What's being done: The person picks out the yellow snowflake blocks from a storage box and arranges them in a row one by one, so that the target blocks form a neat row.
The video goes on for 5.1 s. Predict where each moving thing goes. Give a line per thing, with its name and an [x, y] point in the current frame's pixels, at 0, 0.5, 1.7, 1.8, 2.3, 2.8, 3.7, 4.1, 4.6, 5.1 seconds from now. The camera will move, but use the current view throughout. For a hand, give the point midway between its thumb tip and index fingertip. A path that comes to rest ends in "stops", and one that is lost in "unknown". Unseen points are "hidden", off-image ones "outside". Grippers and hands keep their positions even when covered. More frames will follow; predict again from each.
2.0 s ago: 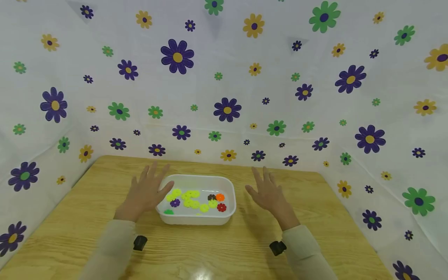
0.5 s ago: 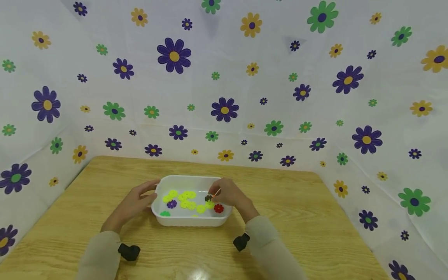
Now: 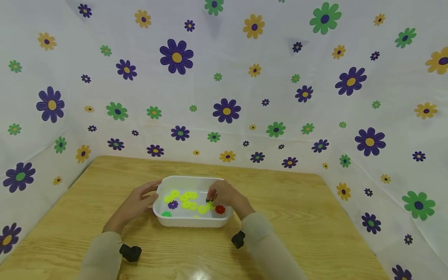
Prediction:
yellow snowflake block: [211, 205] [209, 205] [229, 193] [233, 192] [248, 200] [247, 206] [248, 210] stops
right hand: [212, 201] [212, 202] [230, 189] [235, 188] [250, 194] [249, 200] [250, 204] [251, 204] [248, 200] [238, 189]

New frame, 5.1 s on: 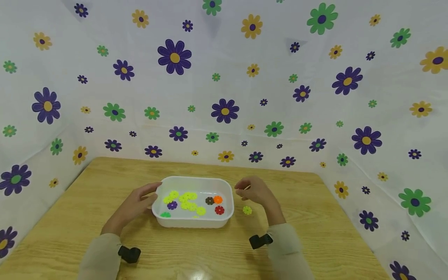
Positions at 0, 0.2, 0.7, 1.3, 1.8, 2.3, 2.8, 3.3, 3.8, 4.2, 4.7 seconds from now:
yellow snowflake block: [201, 211] [201, 211] [201, 211] [201, 211] [199, 209] [201, 209] [205, 203] [215, 197] [227, 195] [237, 196] [248, 200]
right hand: [237, 189] [229, 187] [212, 194] [202, 204] [202, 208] [201, 206] [205, 199] [215, 193] [227, 190] [237, 191] [248, 195]

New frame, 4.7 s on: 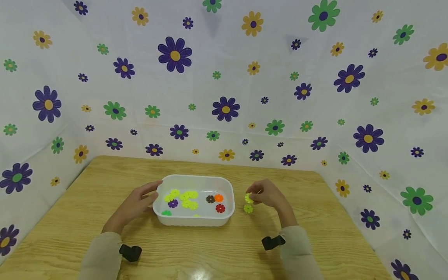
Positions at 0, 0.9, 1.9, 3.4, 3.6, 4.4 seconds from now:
yellow snowflake block: [249, 198] [258, 204] [258, 208] stops
right hand: [249, 193] [259, 201] [259, 204] [245, 189] [238, 187] [210, 193]

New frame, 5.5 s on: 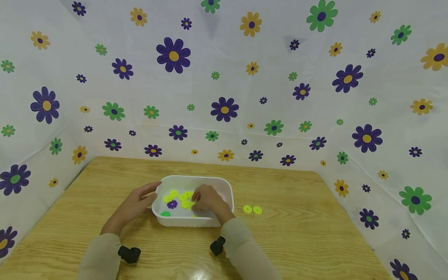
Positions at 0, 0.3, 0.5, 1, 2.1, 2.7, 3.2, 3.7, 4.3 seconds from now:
yellow snowflake block: [192, 205] [192, 206] [193, 207] [195, 204] [217, 196] [234, 195] [249, 200] [264, 203] [269, 206]
right hand: [195, 204] [196, 204] [196, 203] [198, 198] [219, 191] [236, 191] [252, 195] [266, 199] [271, 201]

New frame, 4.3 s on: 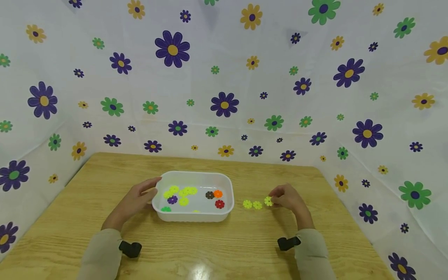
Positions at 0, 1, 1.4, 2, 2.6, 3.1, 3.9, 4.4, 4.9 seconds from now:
right hand: [270, 197] [269, 200] [269, 201] [268, 201] [255, 190] [232, 185] [203, 191] [191, 197] [187, 198]

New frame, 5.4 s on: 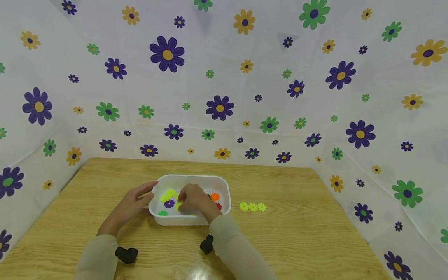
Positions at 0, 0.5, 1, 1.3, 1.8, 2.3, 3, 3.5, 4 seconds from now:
yellow snowflake block: [180, 206] [182, 206] [191, 198] [199, 195] [212, 193] [227, 192] [248, 196] [257, 199] [268, 202]
right hand: [182, 204] [184, 202] [194, 193] [201, 191] [214, 188] [229, 188] [250, 192] [258, 194] [268, 197]

